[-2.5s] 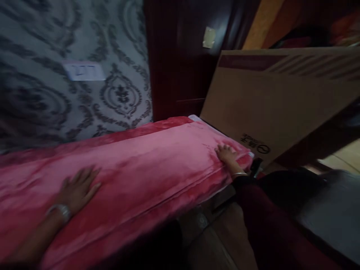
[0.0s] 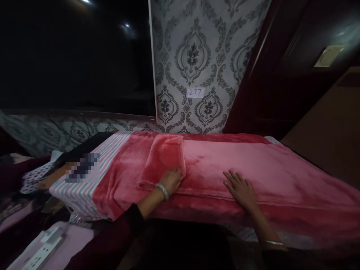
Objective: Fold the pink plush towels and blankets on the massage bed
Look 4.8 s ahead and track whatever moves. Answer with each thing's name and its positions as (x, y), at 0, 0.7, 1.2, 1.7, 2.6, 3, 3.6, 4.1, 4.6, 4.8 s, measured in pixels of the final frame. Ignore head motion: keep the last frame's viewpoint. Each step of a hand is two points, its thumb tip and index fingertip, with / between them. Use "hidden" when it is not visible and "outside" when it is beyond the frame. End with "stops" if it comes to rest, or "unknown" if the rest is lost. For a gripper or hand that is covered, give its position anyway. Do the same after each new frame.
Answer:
pink plush towel: (222, 169) (218, 170) (216, 170) (221, 170) (217, 168) (215, 171) (216, 172) (221, 167) (220, 167) (218, 166)
left hand: (179, 177)/(181, 177) (170, 183)/(179, 176) (187, 186)/(194, 183) (200, 185)/(202, 185) (177, 142)/(176, 138) (179, 146)/(177, 140) (178, 145)/(177, 139) (179, 171)/(179, 160) (182, 179)/(182, 167) (182, 180)/(183, 167)
right hand: (226, 182)/(224, 174) (179, 148)/(182, 142) (192, 151)/(190, 143) (196, 151)/(196, 141) (196, 146)/(196, 138) (194, 142)/(194, 136) (195, 148)/(197, 142) (204, 167)/(205, 155) (208, 178)/(212, 163) (214, 181)/(214, 168)

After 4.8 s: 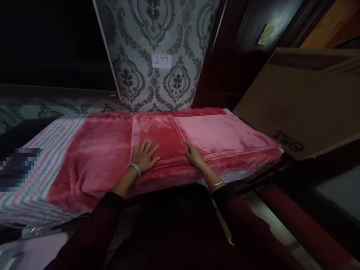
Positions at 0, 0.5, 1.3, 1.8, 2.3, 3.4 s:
left hand: (158, 157)/(157, 146) (157, 159)/(158, 147) (154, 136)/(151, 128) (149, 123)/(145, 118) (150, 125)/(144, 120) (160, 162)/(160, 149)
right hand: (186, 152)/(186, 142) (164, 149)/(168, 138) (163, 136)/(166, 128) (159, 121)/(160, 116) (161, 124)/(163, 120) (183, 161)/(183, 149)

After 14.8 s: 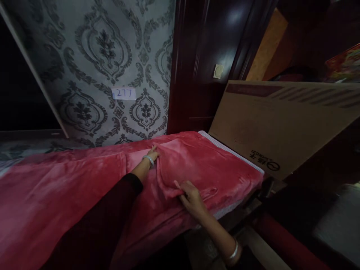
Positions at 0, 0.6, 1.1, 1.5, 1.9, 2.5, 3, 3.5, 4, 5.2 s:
pink plush towel: (145, 184) (144, 187) (141, 188) (139, 190) (140, 187) stops
right hand: (181, 193)/(172, 190) (172, 217)/(157, 200) (169, 221)/(153, 206) (157, 228)/(146, 216) (175, 188)/(174, 174) (180, 159)/(181, 152) (170, 162)/(171, 155) (171, 162)/(172, 155) (165, 193)/(163, 183) (151, 225)/(144, 211)

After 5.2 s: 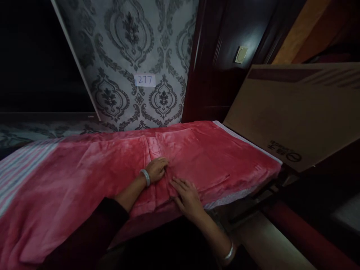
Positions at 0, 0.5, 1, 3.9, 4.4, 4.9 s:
left hand: (161, 169)/(169, 168) (160, 147)/(164, 144) (166, 138)/(163, 137) (176, 143)/(165, 135) (178, 144)/(170, 134) (182, 172)/(183, 161)
right hand: (175, 193)/(169, 182) (177, 194)/(169, 186) (177, 195)/(170, 191) (196, 141)/(199, 145) (209, 152)/(211, 156) (220, 163)/(220, 161)

